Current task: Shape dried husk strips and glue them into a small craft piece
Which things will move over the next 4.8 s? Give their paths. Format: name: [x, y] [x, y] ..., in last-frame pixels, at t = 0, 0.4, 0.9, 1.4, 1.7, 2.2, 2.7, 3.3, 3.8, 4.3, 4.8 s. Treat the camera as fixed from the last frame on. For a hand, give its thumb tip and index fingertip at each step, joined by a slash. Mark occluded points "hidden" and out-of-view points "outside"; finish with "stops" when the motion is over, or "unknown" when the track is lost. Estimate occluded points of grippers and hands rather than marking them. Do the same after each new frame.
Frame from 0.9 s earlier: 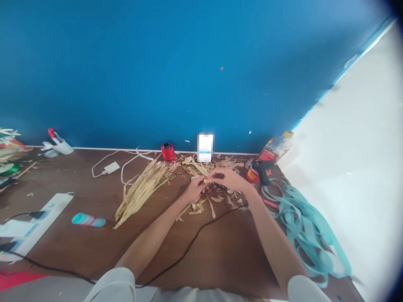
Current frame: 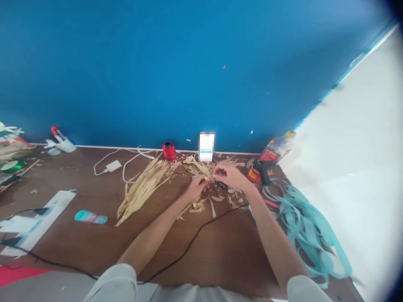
right hand: [215, 175]/[215, 176] [213, 178]/[213, 179] [213, 179]/[214, 180] [224, 172]/[225, 173] [221, 168]/[225, 174] [213, 177]/[211, 178] [214, 178]/[214, 179] [222, 166]/[223, 170] [210, 170]/[209, 172] [209, 175]/[208, 175] [211, 174]/[211, 176]

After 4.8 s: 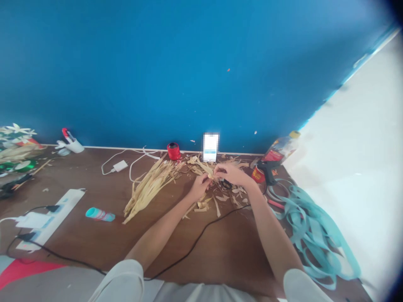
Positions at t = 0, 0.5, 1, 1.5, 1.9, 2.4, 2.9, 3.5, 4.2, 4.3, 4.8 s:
left hand: [212, 178]/[213, 180] [213, 180]/[214, 183] [215, 181]/[216, 184] [216, 184]/[215, 190] [215, 184]/[215, 189] [215, 182]/[216, 185] stops
right hand: [216, 173]/[216, 176] [218, 175]/[216, 178] [217, 172]/[215, 173] [218, 182]/[215, 183] [218, 179]/[218, 182] [218, 175]/[218, 178] [216, 174]/[216, 176] [214, 172]/[215, 174] [215, 177]/[217, 180] stops

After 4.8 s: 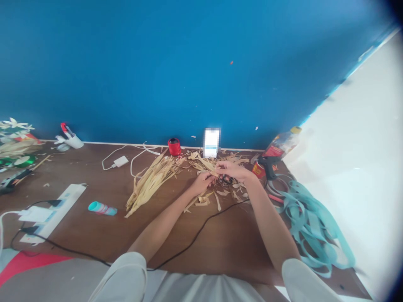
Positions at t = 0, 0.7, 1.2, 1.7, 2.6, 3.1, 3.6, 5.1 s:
small dried husk craft piece: [214, 174] [213, 173] [214, 190] [213, 176] [212, 175] [215, 175] [215, 174] [210, 169]
left hand: [216, 176]/[216, 180] [214, 175]/[215, 178] [215, 195]/[216, 197] [215, 180]/[217, 181] [214, 177]/[212, 179] [215, 179]/[213, 180] [214, 177]/[213, 179] [210, 172]/[210, 175]
right hand: [215, 171]/[217, 173] [216, 167]/[216, 167] [201, 173]/[202, 171] [220, 160]/[217, 162] [215, 175]/[215, 176] [218, 172]/[218, 174] [218, 155]/[215, 152] [218, 148]/[218, 136]

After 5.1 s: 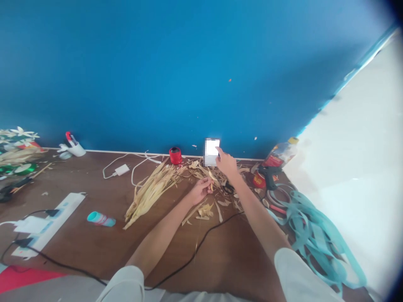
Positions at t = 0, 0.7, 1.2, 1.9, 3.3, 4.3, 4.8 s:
right hand: [219, 157]/[218, 146] [220, 158]/[220, 145] [219, 159]/[220, 146] [217, 160]/[221, 146] [214, 177]/[213, 178] stops

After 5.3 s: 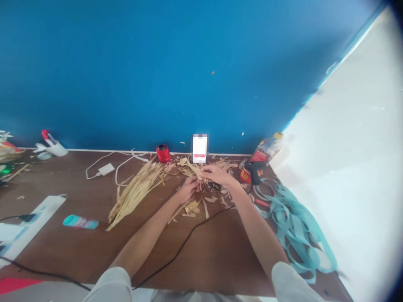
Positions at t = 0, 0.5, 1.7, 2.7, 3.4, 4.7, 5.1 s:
small dried husk craft piece: [200, 178] [199, 180] [200, 179] [201, 182] [201, 186] [199, 179] [200, 180]
left hand: [201, 181]/[202, 182] [202, 183]/[203, 185] [202, 182]/[203, 183] [202, 185]/[204, 186] [202, 190]/[203, 193] [199, 180]/[197, 185] [200, 182]/[198, 185]
right hand: [200, 174]/[202, 179] [200, 177]/[203, 182] [201, 177]/[201, 179] [204, 181]/[203, 181] [201, 171]/[201, 170] [202, 177]/[201, 178] [203, 180]/[201, 182]

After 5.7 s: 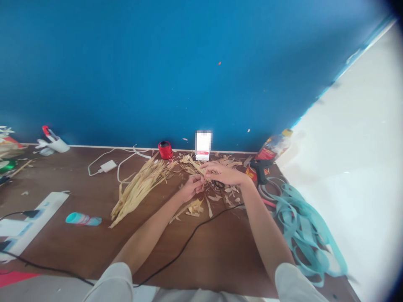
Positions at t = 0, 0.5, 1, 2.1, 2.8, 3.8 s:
small dried husk craft piece: [203, 177] [202, 178] [201, 180] [198, 173] [197, 172] [192, 174]
left hand: [204, 180]/[203, 183] [204, 182]/[201, 186] [201, 183]/[201, 182] [199, 173]/[197, 174] [198, 173]/[197, 172] [194, 173]/[193, 176]
right hand: [206, 175]/[207, 181] [207, 177]/[208, 183] [201, 169]/[197, 168] [204, 174]/[206, 181] [202, 173]/[202, 177] [197, 178]/[201, 183]

